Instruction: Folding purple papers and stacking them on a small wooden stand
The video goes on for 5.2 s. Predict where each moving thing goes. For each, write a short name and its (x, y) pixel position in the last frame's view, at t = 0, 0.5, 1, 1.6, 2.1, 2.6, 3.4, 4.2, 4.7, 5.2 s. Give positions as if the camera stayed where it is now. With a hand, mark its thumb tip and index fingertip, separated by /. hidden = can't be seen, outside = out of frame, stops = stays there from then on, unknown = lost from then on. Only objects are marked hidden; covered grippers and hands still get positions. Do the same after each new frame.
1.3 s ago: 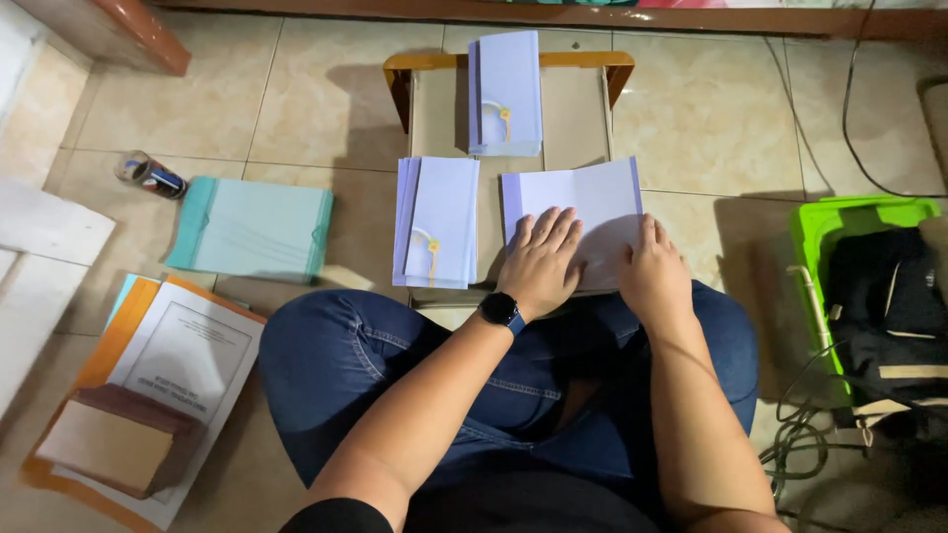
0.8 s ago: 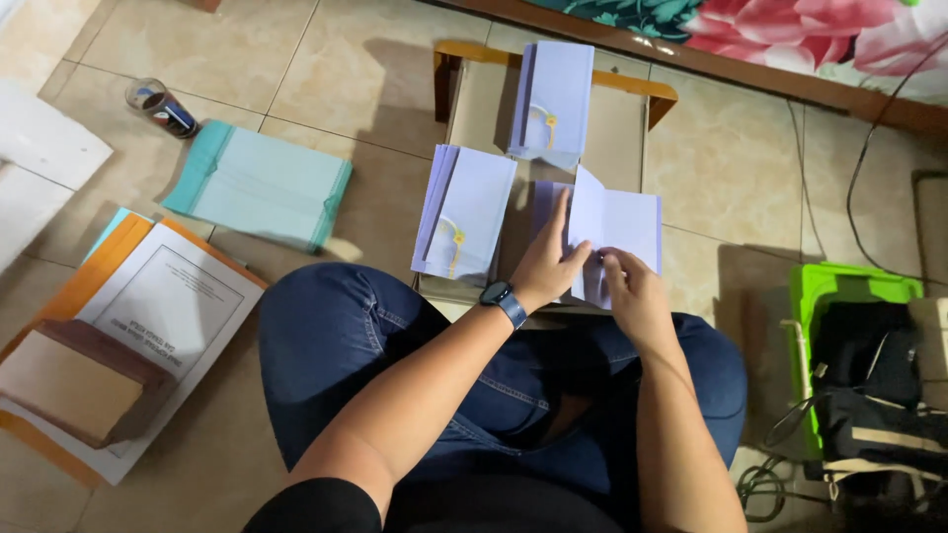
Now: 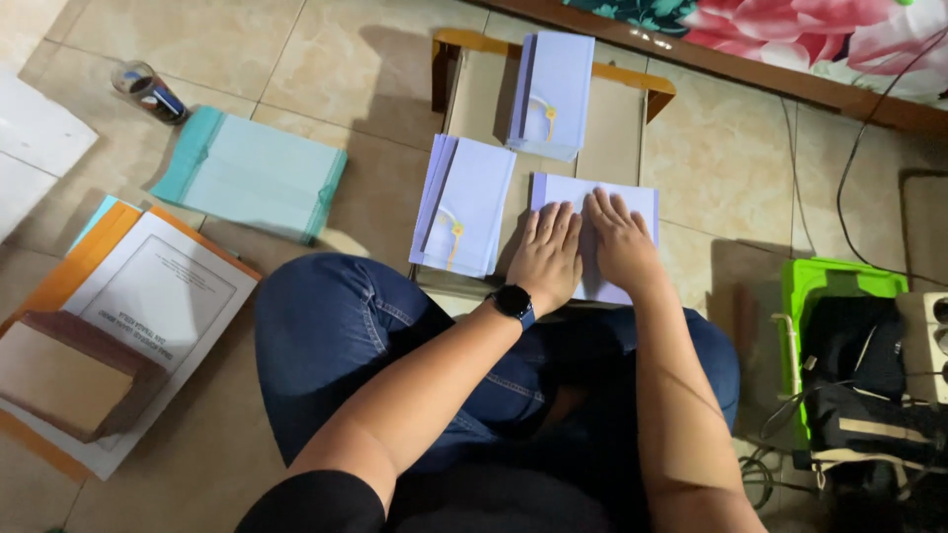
purple paper sheet: (578, 234) (574, 231) (570, 240) (592, 214) (480, 202) (477, 216) stops
left hand: (579, 256)/(575, 215) (582, 251)/(578, 212) (601, 323)/(603, 287) (571, 240)/(606, 217) (515, 275)/(513, 243) (617, 287)/(618, 247) (601, 241)/(604, 219) (585, 227)/(581, 206) (563, 241)/(569, 188) (586, 252)/(587, 223)
right hand: (603, 240)/(589, 197) (599, 298)/(608, 245) (647, 240)/(647, 215) (649, 233)/(636, 217) (654, 230)/(638, 217) (648, 244)/(643, 228) (613, 277)/(607, 248) (594, 288)/(598, 251) (599, 297)/(604, 230) (597, 291)/(600, 262)

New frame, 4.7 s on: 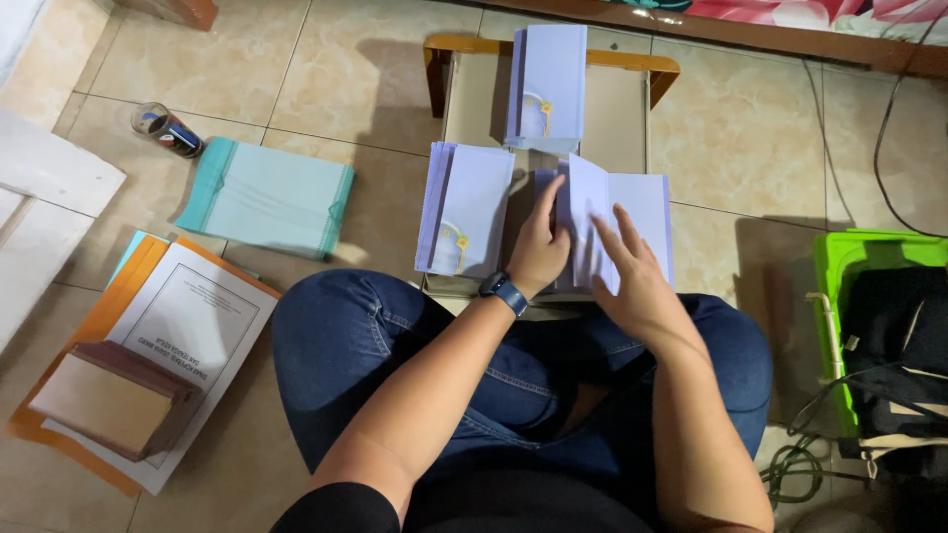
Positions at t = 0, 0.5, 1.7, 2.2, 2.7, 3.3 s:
purple paper sheet: (591, 225) (595, 225) (567, 224) (571, 225) (565, 225) (472, 205)
left hand: (559, 229)/(560, 175) (583, 239)/(583, 209) (611, 297)/(609, 258) (595, 281)/(602, 282) (585, 265)/(605, 227) (475, 266)/(494, 225)
right hand: (596, 282)/(596, 214) (594, 277)/(597, 248) (631, 253)/(615, 226) stops

